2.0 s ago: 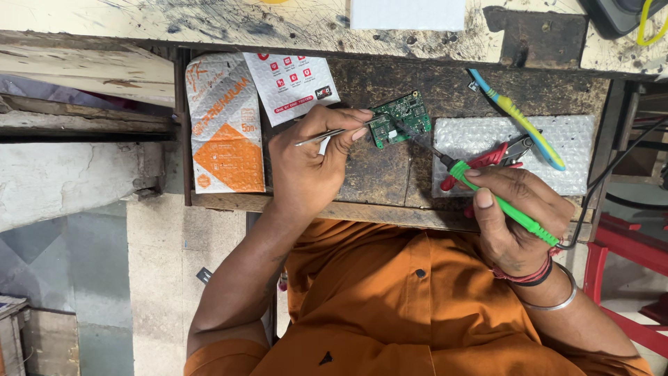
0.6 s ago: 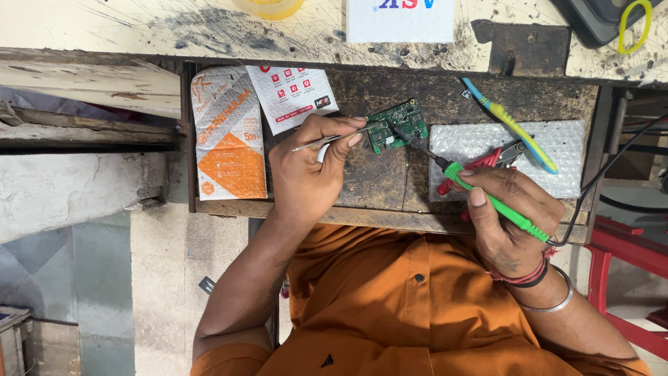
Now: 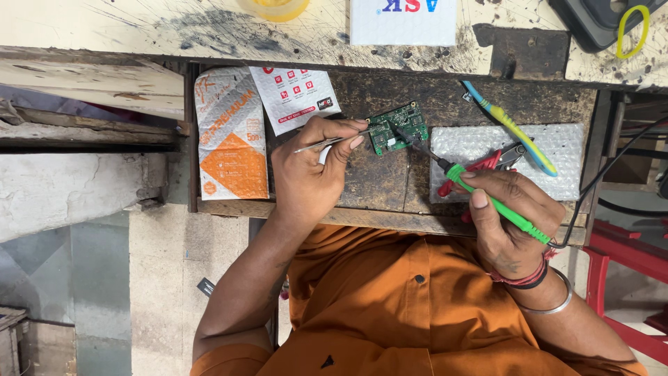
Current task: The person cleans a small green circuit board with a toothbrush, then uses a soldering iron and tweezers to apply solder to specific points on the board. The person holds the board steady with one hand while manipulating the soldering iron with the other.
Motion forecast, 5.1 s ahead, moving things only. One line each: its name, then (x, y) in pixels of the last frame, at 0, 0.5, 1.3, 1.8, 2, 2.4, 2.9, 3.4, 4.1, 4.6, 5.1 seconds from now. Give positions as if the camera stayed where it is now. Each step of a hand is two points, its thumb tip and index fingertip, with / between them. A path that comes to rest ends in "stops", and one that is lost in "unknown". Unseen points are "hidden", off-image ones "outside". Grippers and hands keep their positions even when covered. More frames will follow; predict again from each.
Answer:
small green circuit board: (397, 127) (395, 125) (396, 128) (395, 123) (394, 123) (391, 122) (397, 132) (393, 138) (387, 132) (402, 144) (408, 152)
green-handled soldering iron: (474, 188) (477, 186) (499, 195) (495, 190) (497, 189) (493, 195) (501, 202) (490, 194) (496, 182) (505, 179) (494, 193)
metal tweezers: (332, 141) (327, 137) (329, 138) (332, 140) (330, 142) (330, 155) (335, 178) (330, 185) (340, 120) (363, 119) (313, 168)
left hand: (358, 133)/(352, 132) (355, 130)/(350, 127) (356, 132)/(350, 130) (359, 136)/(352, 133) (357, 136)/(350, 133) (356, 144)/(348, 143) (362, 162)/(358, 165) (358, 171)/(352, 171) (356, 120)/(349, 115) (380, 121)/(373, 112) (343, 159)/(337, 159)
right hand: (476, 185)/(469, 176) (485, 187)/(478, 182) (509, 191)/(499, 186) (500, 187)/(492, 181) (506, 188)/(497, 180) (500, 195)/(503, 184) (494, 200)/(504, 190) (496, 200)/(499, 184) (494, 179)/(495, 164) (502, 178)/(502, 160) (486, 193)/(498, 181)

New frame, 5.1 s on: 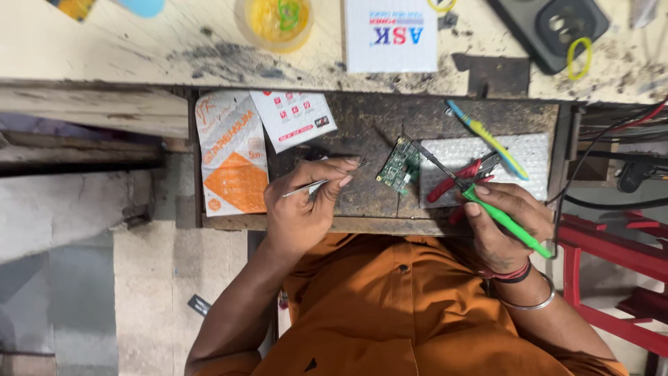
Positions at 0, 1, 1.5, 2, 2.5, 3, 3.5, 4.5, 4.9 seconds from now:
green-handled soldering iron: (478, 200) (480, 217) (477, 224) (469, 230) stops
metal tweezers: (318, 183) (343, 208) (346, 212) (352, 218) stops
left hand: (346, 174)/(340, 174) (362, 193)/(361, 194) (367, 195)/(361, 197) (359, 196)/(363, 202) (359, 197)/(363, 203) (359, 199)/(364, 202) (357, 199)/(363, 202) (365, 198)/(363, 202) (364, 197)/(364, 201)
right hand: (471, 199)/(481, 189) (477, 218)/(483, 205) (469, 222)/(475, 210) (463, 225)/(467, 215) (458, 224)/(465, 215) stops

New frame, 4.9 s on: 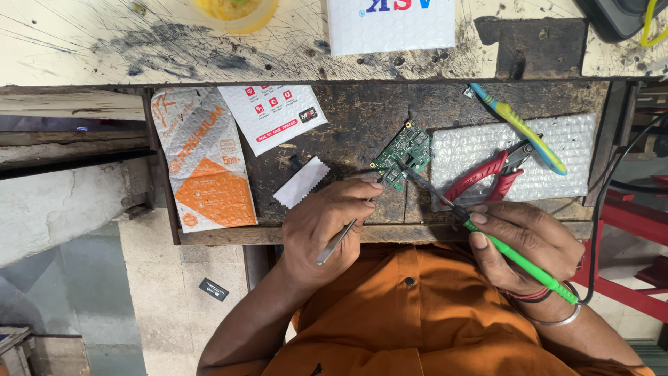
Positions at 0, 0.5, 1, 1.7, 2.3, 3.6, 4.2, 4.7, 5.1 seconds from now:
metal tweezers: (350, 225) (348, 224) (346, 223) (346, 223) (346, 223) (344, 219) (346, 218) (346, 215) (341, 210)
left hand: (363, 199)/(362, 208) (365, 200)/(360, 207) (367, 199)/(358, 207) (367, 202)/(358, 207) (367, 200)/(359, 206) (365, 198)/(356, 203) (366, 196)/(357, 201) (364, 195)/(358, 198) (362, 188)/(352, 192)
right hand: (474, 227)/(481, 214) (472, 225)/(480, 214) (471, 225)/(478, 213) (468, 225)/(476, 214) (471, 223)/(477, 212) (467, 220)/(472, 209) (467, 222)/(472, 210) (470, 216)/(475, 206) (468, 211)/(473, 199)

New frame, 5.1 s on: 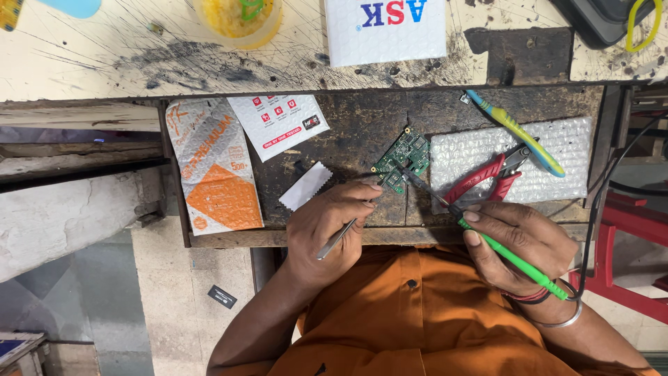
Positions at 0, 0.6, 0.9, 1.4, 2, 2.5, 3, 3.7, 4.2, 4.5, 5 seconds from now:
green-handled soldering iron: (480, 233) (479, 233) (479, 231) (478, 231) (477, 228) (480, 219) (480, 216) (486, 199) (486, 198) (486, 176) (480, 148)
metal tweezers: (351, 222) (350, 222) (348, 220) (348, 220) (346, 219) (337, 208) (336, 205) (325, 187) (324, 188) (308, 164) (287, 134)
left hand: (370, 202)/(362, 206) (370, 203)/(361, 207) (371, 201)/(360, 206) (370, 202)/(361, 205) (368, 198)/(360, 202) (363, 185)/(353, 191) (362, 183)/(350, 188) (353, 163)/(341, 167) (352, 161)/(340, 167) (339, 132)/(325, 137) (319, 103)/(302, 107)
right hand: (468, 223)/(472, 212) (468, 222)/(472, 213) (465, 223)/(469, 212) (465, 223)/(470, 212) (464, 219)/(470, 209) (465, 210)/(471, 197) (465, 209)/(472, 195) (471, 190)/(475, 176) (470, 190)/(476, 176) (468, 166)/(473, 148) (461, 141)/(464, 118)

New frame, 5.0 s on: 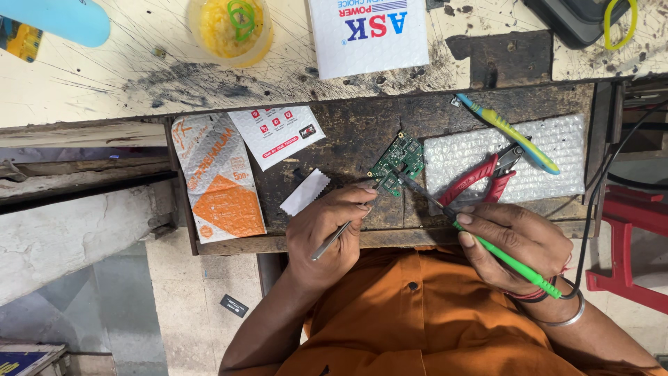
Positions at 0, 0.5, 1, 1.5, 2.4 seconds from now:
green-handled soldering iron: (475, 233) (474, 228) (475, 229) (471, 216) (449, 174)
metal tweezers: (345, 225) (342, 220) (342, 220) (333, 206) (280, 165)
left hand: (366, 202)/(357, 208) (364, 198)/(354, 204) (364, 199)/(355, 205) (355, 184)/(345, 189) (310, 141)/(294, 145)
right hand: (462, 225)/(464, 213) (461, 221)/(463, 209) (462, 224)/(464, 212) (458, 209)/(460, 195) (435, 171)/(434, 153)

